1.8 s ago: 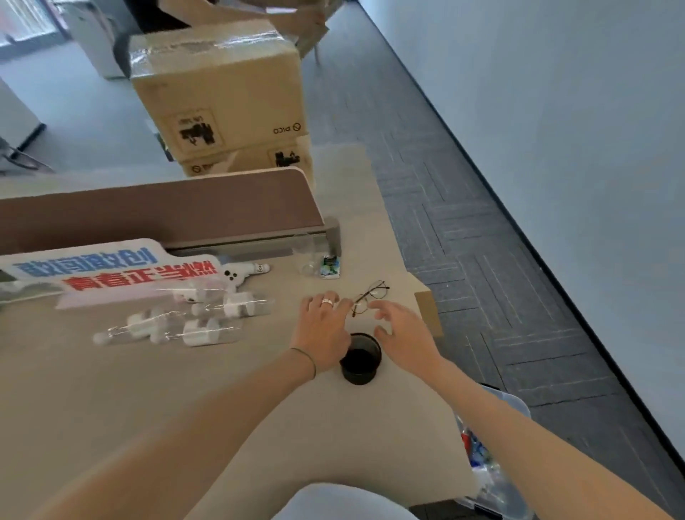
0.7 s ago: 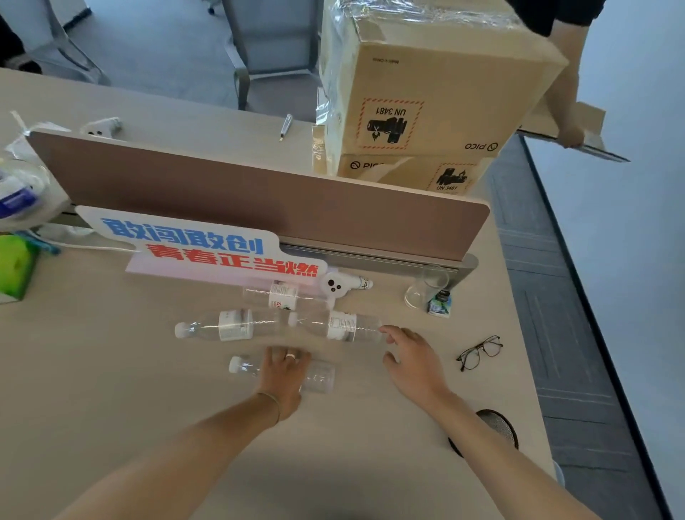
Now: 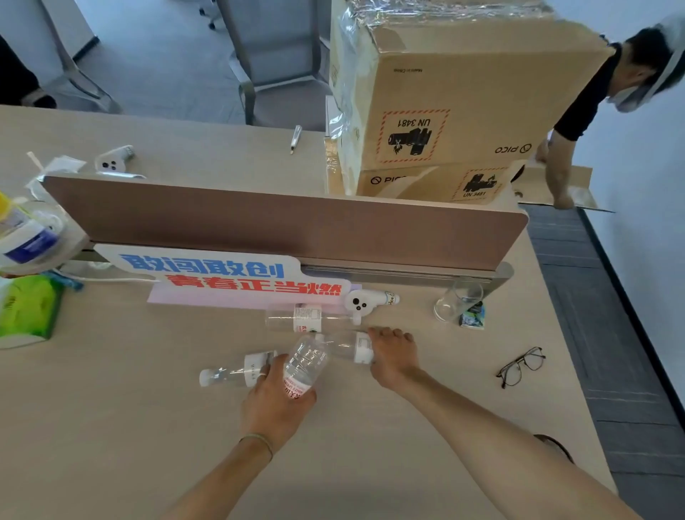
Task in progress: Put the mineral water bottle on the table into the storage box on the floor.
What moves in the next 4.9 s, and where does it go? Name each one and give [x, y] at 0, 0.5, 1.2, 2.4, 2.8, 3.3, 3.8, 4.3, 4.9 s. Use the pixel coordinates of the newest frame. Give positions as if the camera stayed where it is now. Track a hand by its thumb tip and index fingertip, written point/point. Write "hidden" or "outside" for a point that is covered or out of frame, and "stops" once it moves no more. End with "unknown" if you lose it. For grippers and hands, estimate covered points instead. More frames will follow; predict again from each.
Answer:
clear water bottle with red-white label: [299, 375] [322, 376] outside outside outside hidden hidden hidden hidden
clear water bottle with red-white label: [360, 347] [380, 334] outside outside hidden hidden hidden hidden hidden
left hand: [312, 389]/[292, 357] [338, 376]/[317, 355] outside/[671, 491] outside outside outside outside [447, 381]/[443, 350] [264, 394]/[268, 347]
right hand: [382, 365]/[373, 333] [383, 369]/[393, 336] outside outside outside outside outside [519, 378]/[503, 344] [373, 345]/[355, 319]

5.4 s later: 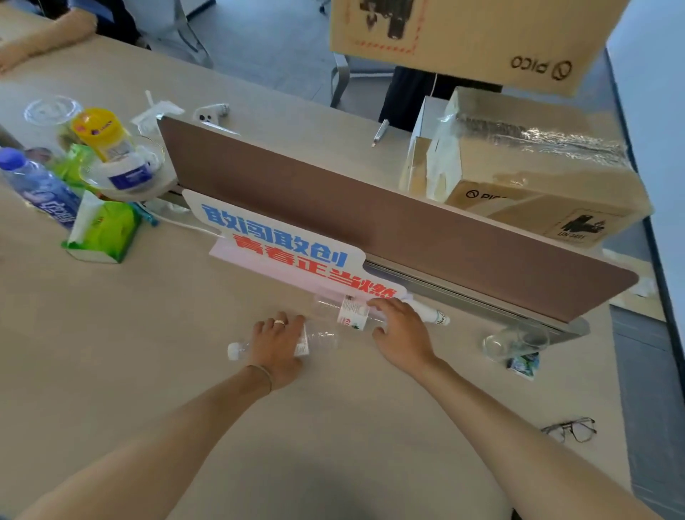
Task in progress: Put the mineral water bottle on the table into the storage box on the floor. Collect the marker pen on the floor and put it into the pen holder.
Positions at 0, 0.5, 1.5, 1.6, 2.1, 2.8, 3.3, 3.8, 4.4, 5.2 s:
clear water bottle with red-white label: [284, 343] [263, 317] [568, 453] [614, 510] outside outside outside outside stops
clear water bottle with red-white label: [355, 313] [348, 314] outside outside outside outside stops
left hand: [302, 358]/[301, 322] [273, 334]/[260, 295] outside outside outside outside outside outside outside outside
right hand: [380, 329]/[369, 305] [349, 329]/[349, 292] outside outside outside outside outside outside outside outside

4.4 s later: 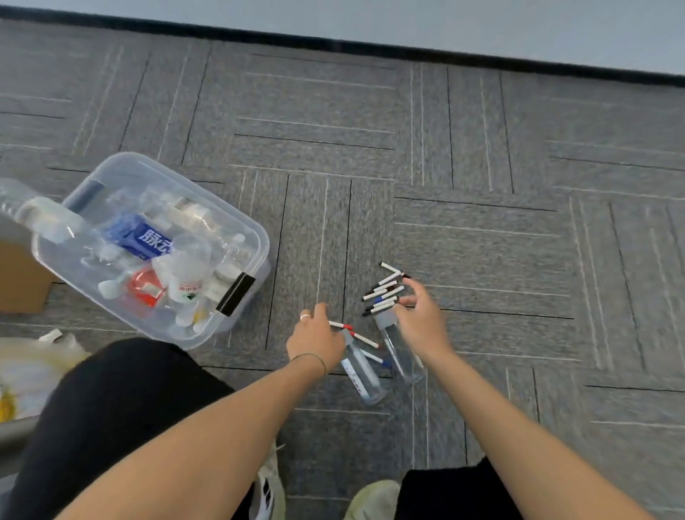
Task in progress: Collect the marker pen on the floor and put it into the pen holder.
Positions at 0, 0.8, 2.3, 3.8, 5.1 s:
clear bottle with grey cap and blue-white label: [361, 370] [359, 358] [145, 311] [163, 315] [163, 315]
clear bottle with grey cap: [399, 345] [401, 347] [167, 199] [140, 219] [140, 219]
bunch of white marker pens: [345, 328] [345, 328] hidden [344, 326] [374, 355]
bunch of white marker pens: [384, 294] [384, 294] [384, 294] [384, 294] [401, 310]
left hand: [338, 334]/[325, 309] [361, 340]/[328, 322] [84, 287]/[65, 282] [335, 331]/[335, 317] [370, 355]/[372, 344]
right hand: [396, 303]/[400, 279] [393, 321]/[408, 300] [147, 219]/[155, 181] [389, 332]/[378, 329] [401, 324]/[403, 329]

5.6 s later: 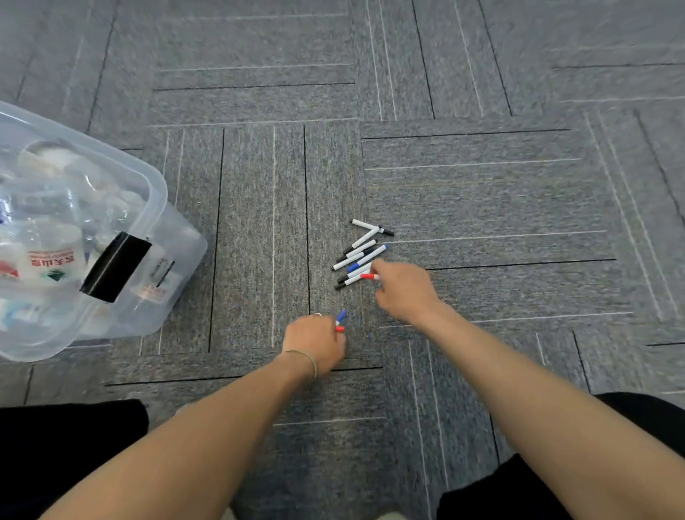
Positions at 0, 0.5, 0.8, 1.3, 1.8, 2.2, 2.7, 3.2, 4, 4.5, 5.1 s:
bunch of white marker pens: [337, 324] [291, 287] [344, 224] [376, 223] [336, 214] [339, 226] [366, 234] [341, 224] [359, 252] [337, 233] [391, 160]
bunch of white marker pens: [372, 277] [350, 281] [369, 263] [423, 238] [372, 226] [379, 222] [415, 225] [377, 257] [397, 242] [359, 288] [438, 152]
left hand: [339, 327]/[328, 333] [292, 288]/[282, 302] [338, 228]/[337, 227] [362, 222]/[366, 215] [347, 216]/[328, 228] [339, 231]/[337, 230] [360, 237]/[357, 233] [352, 219]/[331, 232] [355, 259]/[346, 252] [337, 236]/[328, 246] [390, 165]/[378, 179]
right hand: [382, 284]/[378, 277] [363, 276]/[355, 269] [371, 265]/[376, 270] [417, 242]/[410, 250] [378, 226]/[371, 228] [380, 227]/[386, 231] [411, 230]/[401, 230] [387, 262]/[382, 259] [381, 249]/[387, 258] [364, 289]/[373, 282] [421, 171]/[430, 177]

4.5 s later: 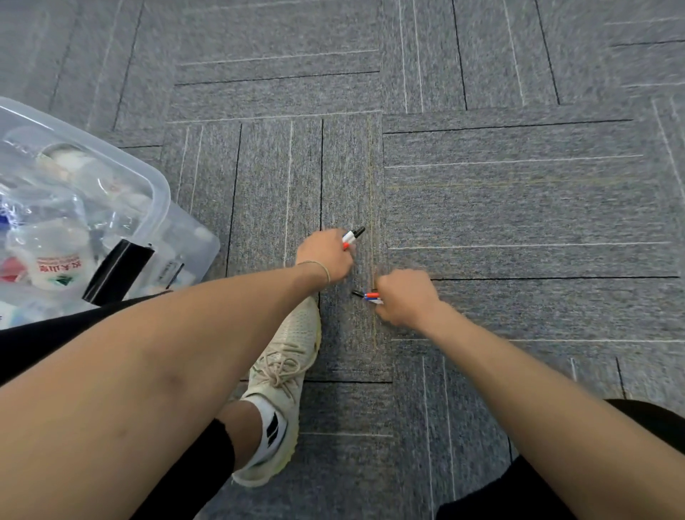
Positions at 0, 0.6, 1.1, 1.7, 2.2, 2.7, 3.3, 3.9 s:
bunch of white marker pens: [350, 238] [408, 162] hidden hidden hidden hidden hidden hidden
bunch of white marker pens: [371, 297] [462, 153] hidden hidden hidden hidden hidden hidden
left hand: [350, 242]/[341, 251] [407, 169]/[391, 184] unknown
right hand: [376, 299]/[386, 291] [441, 176]/[450, 183] unknown

